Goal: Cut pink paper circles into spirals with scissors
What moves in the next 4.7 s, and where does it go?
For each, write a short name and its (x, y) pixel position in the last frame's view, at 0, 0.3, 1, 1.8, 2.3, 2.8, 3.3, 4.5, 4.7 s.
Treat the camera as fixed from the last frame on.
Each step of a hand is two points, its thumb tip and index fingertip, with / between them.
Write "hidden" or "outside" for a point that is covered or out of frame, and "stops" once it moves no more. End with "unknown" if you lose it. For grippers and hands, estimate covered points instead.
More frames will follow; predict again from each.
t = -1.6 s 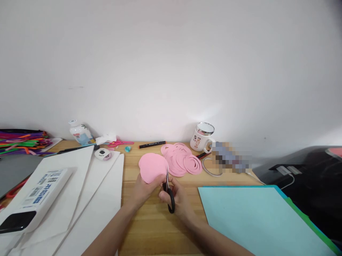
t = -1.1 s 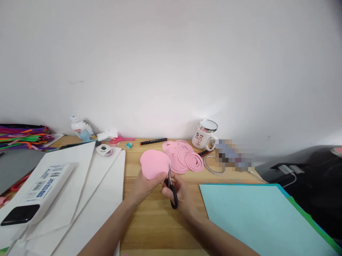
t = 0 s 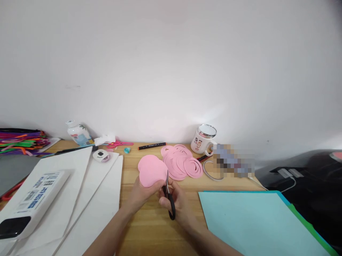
left hand: (162, 180)/(161, 172) (162, 180)/(162, 180) (163, 178)/(158, 188) (162, 182)/(159, 181) (159, 177)/(151, 190) (162, 181)/(159, 180) (162, 182)/(160, 175) (163, 184)/(161, 176) (162, 183)/(160, 173)

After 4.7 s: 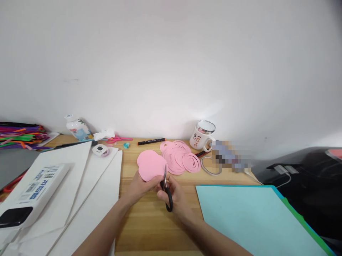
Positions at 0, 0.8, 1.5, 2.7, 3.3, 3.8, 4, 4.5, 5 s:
left hand: (161, 176)/(158, 167) (160, 174)/(158, 173) (160, 175)/(156, 177) (161, 177)/(159, 174) (160, 175)/(156, 179) (157, 170)/(148, 184) (160, 174)/(154, 183) (160, 175)/(159, 174) (158, 174)/(151, 182)
right hand: (156, 194)/(161, 185) (154, 194)/(162, 180) (155, 193)/(162, 181) (155, 193)/(163, 177) (156, 191)/(163, 178) (156, 191)/(162, 180) (153, 195)/(159, 181) (155, 195)/(163, 177) (156, 191)/(162, 178)

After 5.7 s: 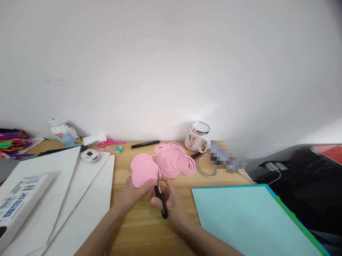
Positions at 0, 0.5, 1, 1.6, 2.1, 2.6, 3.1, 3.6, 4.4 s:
left hand: (154, 182)/(152, 182) (153, 180)/(149, 182) (153, 177)/(144, 191) (153, 180)/(149, 183) (151, 177)/(140, 192) (154, 177)/(142, 195) (155, 181)/(143, 195) (153, 180)/(141, 193) (155, 182)/(143, 196)

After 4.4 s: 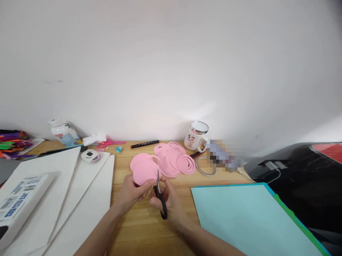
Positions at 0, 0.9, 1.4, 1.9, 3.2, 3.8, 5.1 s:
left hand: (154, 181)/(142, 195) (152, 178)/(141, 191) (155, 181)/(144, 197) (153, 180)/(144, 195) (154, 181)/(144, 195) (152, 177)/(145, 188) (151, 177)/(144, 185)
right hand: (148, 204)/(156, 183) (150, 199)/(155, 183) (147, 205)/(155, 183) (148, 203)/(156, 183) (148, 201)/(156, 182) (149, 197)/(155, 184) (150, 196)/(156, 182)

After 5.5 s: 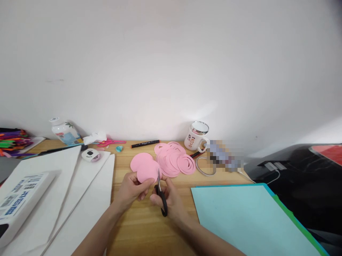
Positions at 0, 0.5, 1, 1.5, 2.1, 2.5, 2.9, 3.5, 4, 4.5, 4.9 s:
left hand: (155, 179)/(146, 190) (154, 178)/(146, 186) (152, 175)/(147, 182) (153, 179)/(147, 185) (152, 176)/(144, 183) (152, 175)/(148, 182) (152, 178)/(146, 185) (151, 176)/(147, 183) (153, 177)/(148, 184) (152, 177)/(149, 183) (151, 176)/(146, 183)

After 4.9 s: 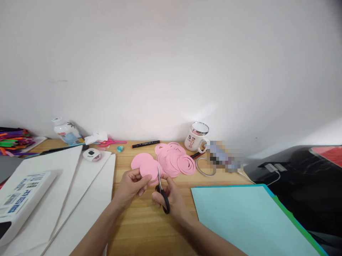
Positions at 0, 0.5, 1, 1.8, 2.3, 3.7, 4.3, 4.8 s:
right hand: (150, 194)/(157, 181) (149, 196)/(155, 182) (150, 197)/(156, 183) (149, 197)/(154, 187) (150, 196)/(156, 184) (148, 201)/(155, 184) (150, 197)/(156, 183) (150, 197)/(155, 183)

